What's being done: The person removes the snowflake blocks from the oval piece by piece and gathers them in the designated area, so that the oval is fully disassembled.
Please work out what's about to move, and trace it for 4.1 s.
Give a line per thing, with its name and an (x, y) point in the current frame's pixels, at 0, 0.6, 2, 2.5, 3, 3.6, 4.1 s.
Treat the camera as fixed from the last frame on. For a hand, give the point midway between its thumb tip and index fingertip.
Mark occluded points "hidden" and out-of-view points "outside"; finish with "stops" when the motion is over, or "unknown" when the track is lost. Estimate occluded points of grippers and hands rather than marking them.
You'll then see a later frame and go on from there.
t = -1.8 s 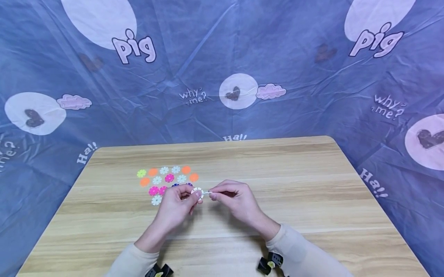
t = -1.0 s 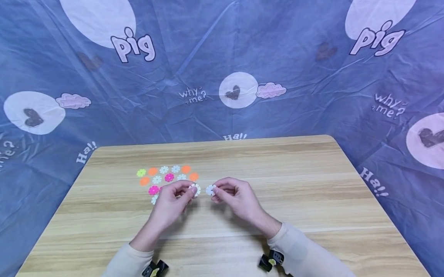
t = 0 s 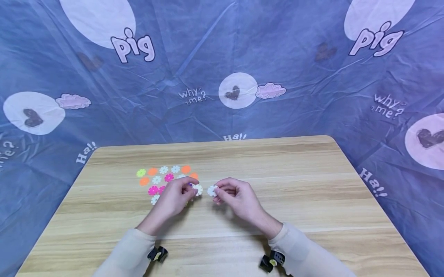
white snowflake block: (212, 191) (214, 192) (214, 191) (213, 184) (207, 179) (203, 178) (203, 177)
right hand: (218, 192) (220, 193) (220, 193) (217, 185) (212, 179) (208, 177) (208, 177)

